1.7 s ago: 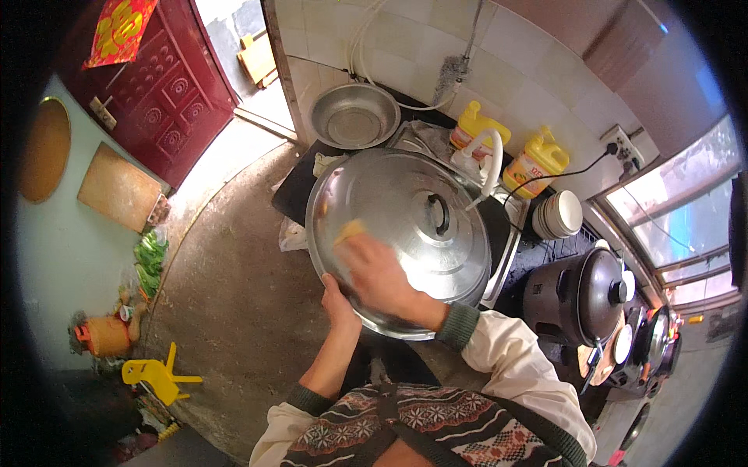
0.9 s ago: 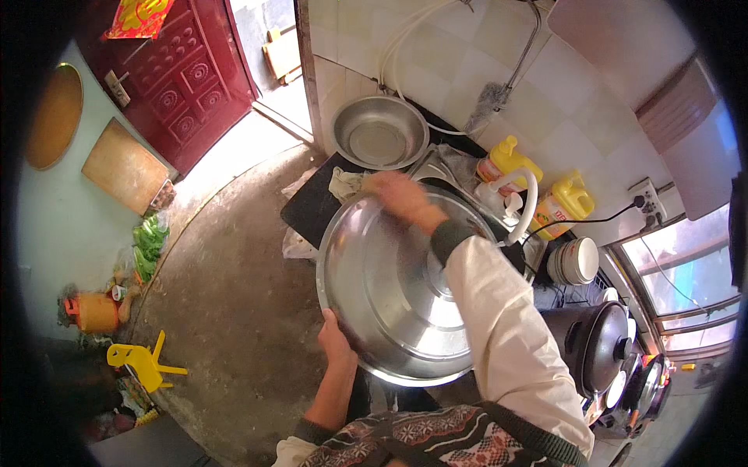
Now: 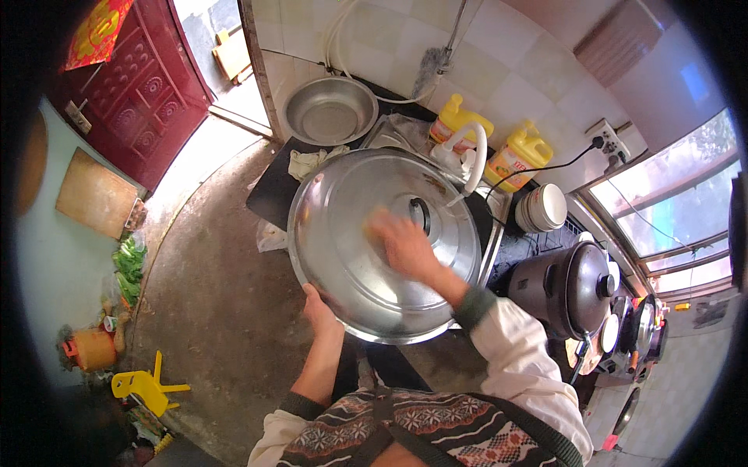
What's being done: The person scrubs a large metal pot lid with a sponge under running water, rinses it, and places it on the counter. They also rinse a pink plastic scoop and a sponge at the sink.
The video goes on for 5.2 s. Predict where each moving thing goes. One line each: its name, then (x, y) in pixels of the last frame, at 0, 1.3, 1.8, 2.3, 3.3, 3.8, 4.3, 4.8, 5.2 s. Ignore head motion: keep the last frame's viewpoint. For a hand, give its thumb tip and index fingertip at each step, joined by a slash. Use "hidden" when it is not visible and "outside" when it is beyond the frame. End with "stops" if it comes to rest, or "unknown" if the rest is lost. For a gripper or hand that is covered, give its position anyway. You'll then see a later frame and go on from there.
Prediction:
large metal pot lid with black handle: (383, 243) (385, 244) (396, 249) (387, 244) (394, 241) (390, 243) (383, 244) (380, 251) (370, 254)
yellow sponge: (375, 223) (420, 259) (466, 245) (475, 231) (377, 304) (334, 219) (418, 304) (316, 278) (347, 169)
left hand: (304, 285)/(320, 282) (333, 309)/(349, 295) (368, 318)/(373, 297) (316, 313)/(325, 298) (335, 313)/(353, 290) (322, 312)/(342, 292) (316, 306)/(334, 291) (308, 314)/(323, 300) (308, 316)/(324, 310)
right hand: (389, 249)/(371, 226) (424, 284)/(421, 262) (465, 261)/(468, 242) (471, 238)/(471, 231) (398, 321)/(385, 311) (336, 261)/(323, 245) (419, 333)/(404, 324) (343, 300)/(319, 292) (354, 183)/(345, 171)

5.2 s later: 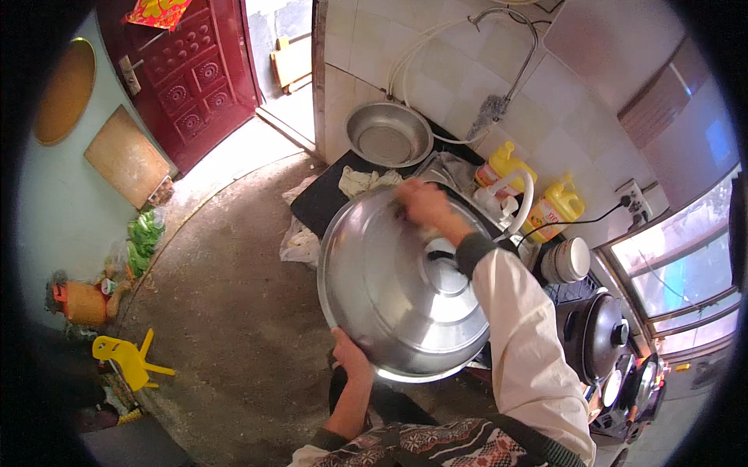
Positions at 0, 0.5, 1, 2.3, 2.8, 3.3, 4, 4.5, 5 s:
large metal pot lid with black handle: (407, 280) (413, 288) (411, 287) (413, 292) (428, 282) (423, 284) (429, 273) (421, 273) (433, 275)
yellow sponge: (402, 194) (410, 183) (454, 221) (386, 206) (406, 298) (458, 290) (502, 285) (468, 316) (450, 349)
left hand: (333, 329)/(348, 327) (326, 330)/(342, 328) (325, 319)/(338, 320) (337, 317)/(356, 309) (340, 304)/(360, 297) (340, 309)/(353, 306) (357, 325)/(367, 316) (345, 314)/(361, 303) (371, 324)/(385, 315)
right hand: (406, 209)/(400, 196) (406, 193)/(408, 189) (461, 235)/(458, 218) (356, 226)/(358, 221) (419, 324)/(406, 313) (460, 316)/(457, 298) (499, 298)/(498, 284) (469, 332)/(473, 319) (441, 354)/(463, 342)

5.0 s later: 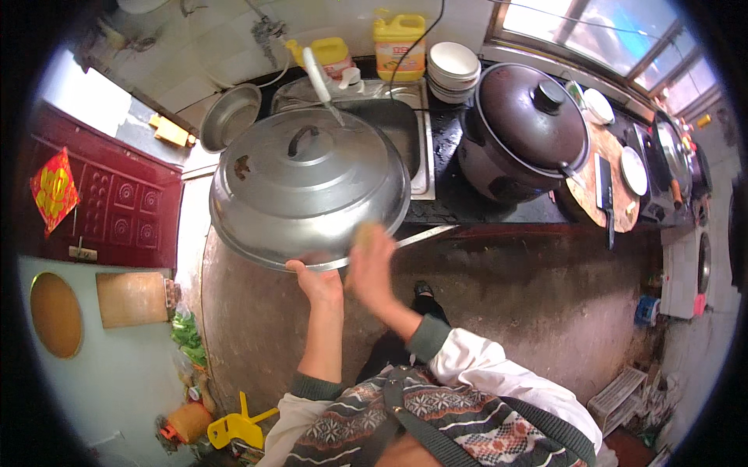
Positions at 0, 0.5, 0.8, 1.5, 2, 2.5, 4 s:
yellow sponge: (365, 236) (281, 253) (364, 156) (346, 140) (381, 118) (351, 110) (297, 173)
left hand: (286, 262)/(304, 246) (278, 262)/(298, 237) (275, 256)/(296, 235) (268, 266)/(288, 258) (266, 280)/(281, 275) (260, 280)/(276, 275) (275, 272)/(293, 260)
right hand: (359, 246)/(375, 221) (314, 260)/(299, 250) (357, 172)/(349, 161) (350, 159)/(343, 144) (382, 125)/(381, 115) (351, 124)/(345, 116) (311, 196)/(295, 182)

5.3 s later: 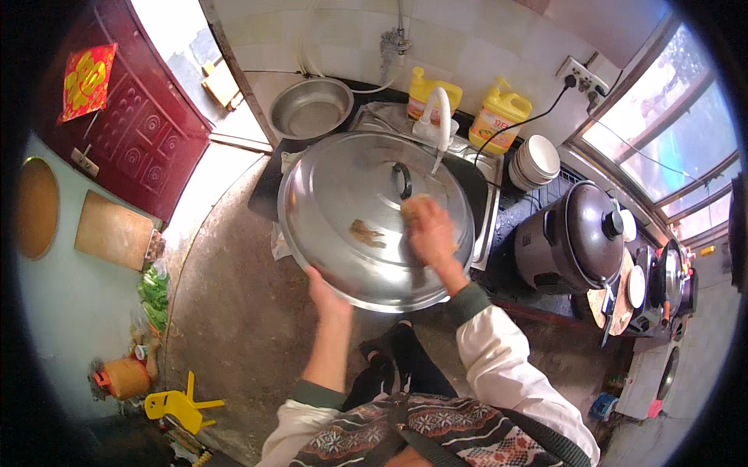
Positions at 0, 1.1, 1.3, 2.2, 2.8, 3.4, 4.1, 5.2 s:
large metal pot lid with black handle: (375, 221) (369, 226) (379, 222) (357, 233) (355, 228) (374, 224) (373, 221) (381, 229)
yellow sponge: (413, 207) (368, 255) (451, 214) (401, 179) (452, 213) (378, 230) (382, 201) (356, 196)
left hand: (307, 266)/(325, 258) (287, 274)/(305, 262) (299, 272)/(314, 266) (267, 281)/(277, 271) (298, 309)/(310, 298) (319, 297)/(333, 287) (334, 296)/(353, 290) (341, 304)/(353, 294)
right hand: (414, 224)/(409, 205) (389, 273)/(371, 258) (447, 230)/(441, 211) (411, 193)/(402, 176) (447, 222)/(450, 209) (397, 249)/(384, 233) (386, 226)/(374, 210) (366, 220)/(350, 210)

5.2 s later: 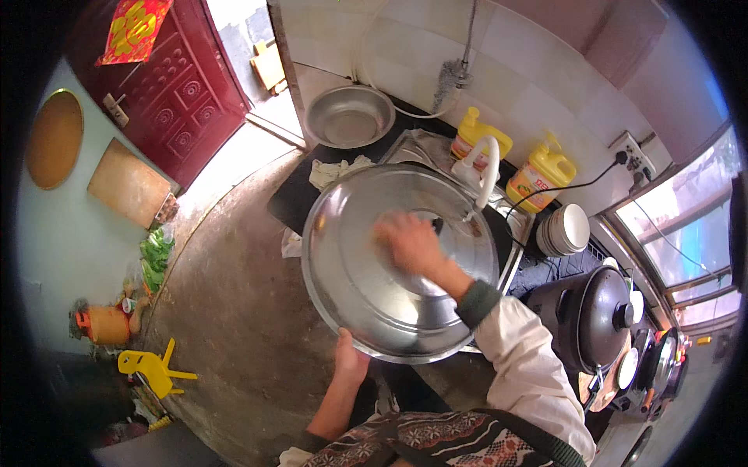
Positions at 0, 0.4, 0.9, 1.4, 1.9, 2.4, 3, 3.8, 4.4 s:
large metal pot lid with black handle: (400, 264) (398, 266) (399, 267) (402, 264) (394, 257) (393, 260) (374, 268) (375, 260) (367, 249)
yellow sponge: (385, 229) (354, 238) (336, 220) (407, 330) (475, 320) (483, 290) (428, 233) (472, 232) (459, 208)
left hand: (341, 327)/(355, 320) (344, 327)/(357, 317) (349, 329)/(363, 323) (310, 307)/(346, 301) (331, 300)/(353, 293) (326, 281)/(342, 272) (279, 311)/(292, 300) (280, 299)/(291, 291) (298, 326)/(308, 312)
right hand: (388, 255)/(375, 241) (373, 233)/(360, 221) (314, 252)/(316, 244) (387, 359)/(371, 350) (481, 315)/(486, 305) (477, 292)/(493, 277) (438, 243)/(437, 222) (472, 229)/(473, 225) (460, 217)/(461, 209)

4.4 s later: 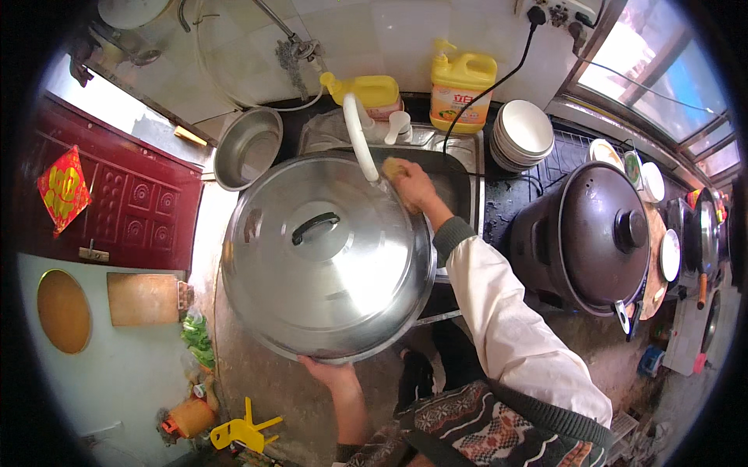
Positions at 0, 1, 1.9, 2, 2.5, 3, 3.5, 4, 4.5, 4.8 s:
large metal pot lid with black handle: (327, 257) (327, 259) (346, 254) (348, 256) (343, 258) (303, 285) (267, 291) (268, 203) (229, 304) (285, 291)
yellow sponge: (393, 169) (384, 300) (374, 180) (367, 208) (368, 223) (455, 207) hidden hidden hidden hidden
left hand: (297, 356)/(306, 337) (315, 343)/(335, 323) (332, 346)/(349, 332) (334, 349)/(351, 336) (284, 342)/(298, 322) (238, 370)/(253, 351) (231, 387)/(240, 367) (274, 288)/(297, 270) (174, 319)/(186, 275) (211, 308)/(204, 291)
right hand: (398, 178)/(397, 168) (387, 310)/(400, 286) (388, 197)/(385, 177) (376, 229)/(373, 206) (389, 235)/(374, 215) (456, 217)/(465, 194) (365, 211)/(355, 215) (176, 96)/(221, 120) (284, 310)/(279, 312) (321, 351)/(316, 352)

